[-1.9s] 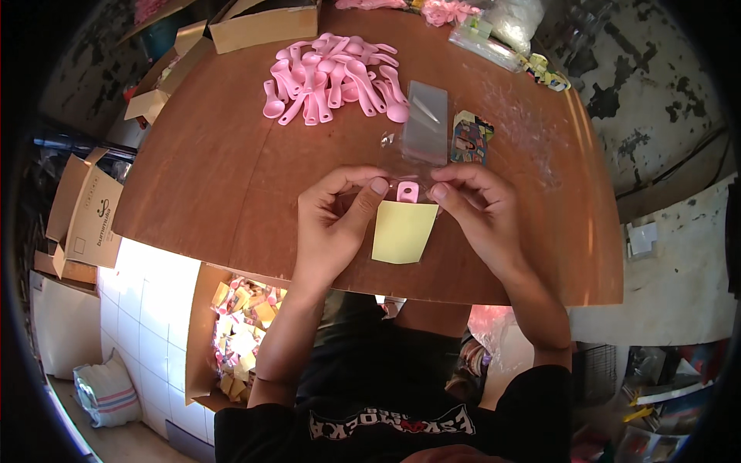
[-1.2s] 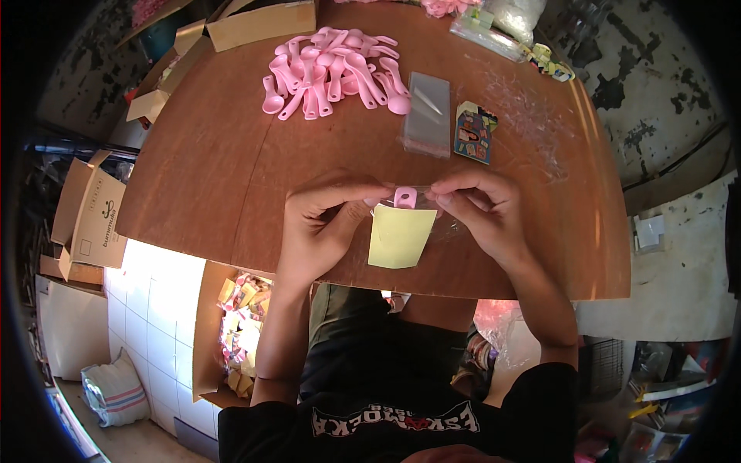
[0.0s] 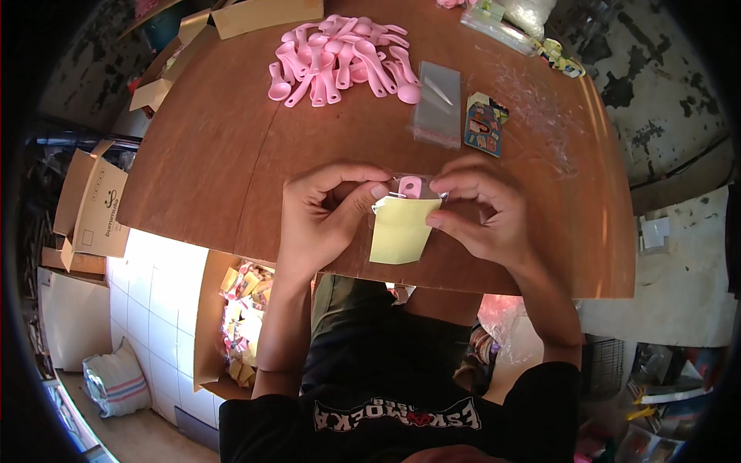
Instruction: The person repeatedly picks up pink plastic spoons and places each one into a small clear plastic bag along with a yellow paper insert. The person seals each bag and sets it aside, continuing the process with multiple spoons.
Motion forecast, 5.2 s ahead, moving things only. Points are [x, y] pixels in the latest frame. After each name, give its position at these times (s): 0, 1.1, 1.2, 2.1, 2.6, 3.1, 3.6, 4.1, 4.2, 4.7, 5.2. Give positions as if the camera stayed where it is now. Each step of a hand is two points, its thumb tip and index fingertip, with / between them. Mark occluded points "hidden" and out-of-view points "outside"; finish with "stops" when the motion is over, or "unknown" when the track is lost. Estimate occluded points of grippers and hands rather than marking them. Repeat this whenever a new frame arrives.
small clear plastic bag: [438, 103] [439, 100] [441, 100] [408, 230] [392, 202] [400, 217] [340, 197] [364, 192] [358, 211] [376, 215] [374, 224]
yellow card with printed front: [485, 125] [485, 125] [485, 125] [485, 122] [511, 122] [445, 148] [385, 268] [387, 253] [421, 162] [415, 173] [374, 225]
left hand: [381, 188]/[385, 177] [312, 341]/[314, 310] [339, 347]/[353, 316] [389, 230]/[384, 215] [381, 196]/[368, 164] [392, 206]/[391, 180] [368, 187]/[347, 165] [379, 204]/[374, 158] [381, 204]/[379, 162] [394, 208]/[393, 173] [404, 214]/[401, 183]
right hand: [431, 220]/[434, 190] [436, 126]/[438, 124] [442, 127]/[443, 125] [487, 154]/[488, 139] [548, 127]/[546, 121] [500, 133]/[494, 126] [436, 207]/[421, 212] [451, 198]/[432, 188] [490, 154]/[478, 143] [469, 146]/[470, 141] [424, 203]/[416, 192]

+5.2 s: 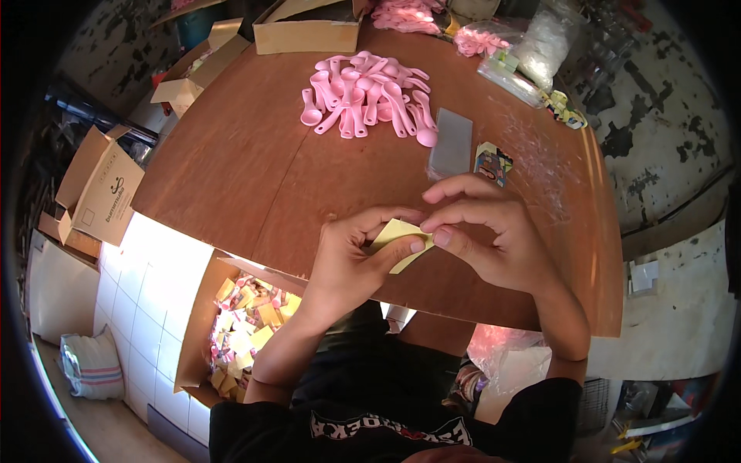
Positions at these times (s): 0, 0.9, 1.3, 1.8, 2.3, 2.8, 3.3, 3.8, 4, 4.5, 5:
small clear plastic bag: [399, 244] [398, 242] [408, 233] [418, 224] [380, 230] [374, 229] [398, 225] [417, 234] [415, 229] [416, 226] [404, 221]
yellow card with printed front: [401, 244] [398, 247] [404, 242] [410, 241] [373, 255] [367, 258] [393, 254] [413, 258] [410, 259] [407, 255] [403, 249]
pink plastic spoon: hidden hidden hidden hidden hidden [431, 93] [485, 142] [465, 155] [475, 146] [448, 168] [418, 204]
left hand: [420, 241]/[419, 215] [404, 228]/[404, 207] [412, 217]/[416, 196] [426, 218]/[424, 182] [389, 233]/[378, 190] [383, 235]/[374, 191] [404, 231]/[392, 183] [424, 231]/[413, 183] [418, 231]/[407, 178] [414, 228]/[391, 164] [414, 229]/[384, 158]
right hand: [440, 232]/[434, 222] [429, 227]/[419, 216] [430, 227]/[426, 211] [427, 232]/[422, 220] [448, 121]/[445, 118] [442, 110]/[448, 114] [521, 101]/[499, 98] [483, 122]/[465, 120] [496, 116]/[477, 107] [464, 133]/[448, 130] [429, 184]/[427, 166]

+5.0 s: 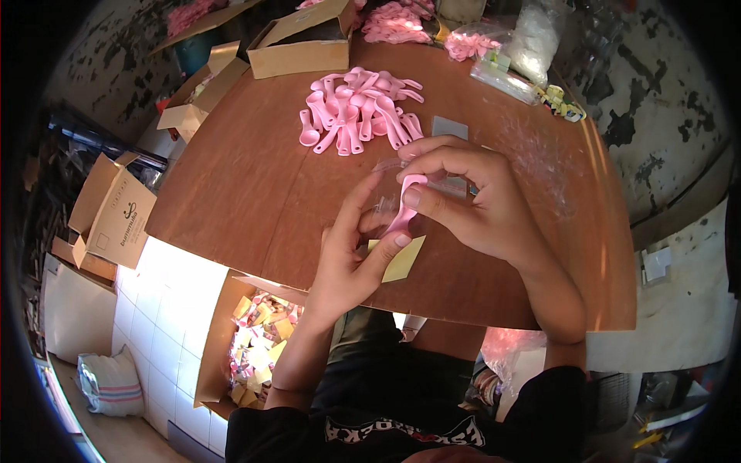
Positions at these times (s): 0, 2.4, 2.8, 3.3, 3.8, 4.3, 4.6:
small clear plastic bag: [397, 231] [403, 240] [397, 233] [434, 224] [426, 244] stops
yellow card with printed front: [397, 258] [403, 262] [404, 251] [436, 237] [426, 257] stops
pink plastic spoon: [403, 215] [396, 237] [368, 236] [431, 216] [424, 223] stops
left hand: [407, 239]/[374, 173] [388, 214]/[391, 202] [395, 200]/[394, 190] [429, 234]/[400, 158] [429, 241]/[422, 195] [409, 211]/[415, 200] [404, 210]/[409, 201]
right hand: [412, 195]/[409, 178] [569, 132]/[560, 125] [524, 161]/[523, 141] [449, 193]/[448, 179] [448, 216]/[442, 201] [453, 219]/[445, 207] [455, 219]/[450, 205]

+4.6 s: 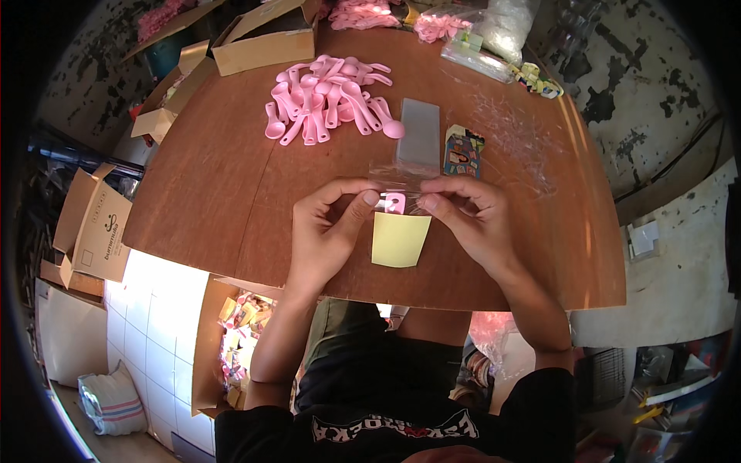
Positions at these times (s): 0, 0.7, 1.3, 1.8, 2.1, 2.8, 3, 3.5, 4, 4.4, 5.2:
small clear plastic bag: [418, 138] [418, 138] [418, 138] [418, 138] [418, 136] [389, 200] [393, 231] [370, 200] [357, 218] [340, 244] [333, 247]
yellow card with printed front: [463, 153] [463, 153] [463, 153] [463, 153] [463, 153] [463, 153] [463, 153] [464, 150] [479, 151] [394, 182] [398, 172]
left hand: [373, 196]/[378, 186] [354, 210]/[370, 202] [370, 221]/[366, 185] [271, 347]/[260, 316] [309, 353]/[308, 335] [366, 256]/[379, 217] [376, 269]/[385, 243] [345, 219]/[340, 196] [350, 212]/[347, 191] [355, 221]/[359, 200] [358, 220]/[362, 207]
right hand: [428, 201]/[422, 187] [430, 214]/[415, 207] [412, 232]/[408, 206] [430, 160]/[426, 152] [423, 155]/[424, 152] [413, 201]/[417, 199] [411, 244]/[412, 238] [468, 177]/[468, 165] [523, 142]/[517, 139] [441, 154]/[439, 152] [460, 148]/[458, 143]

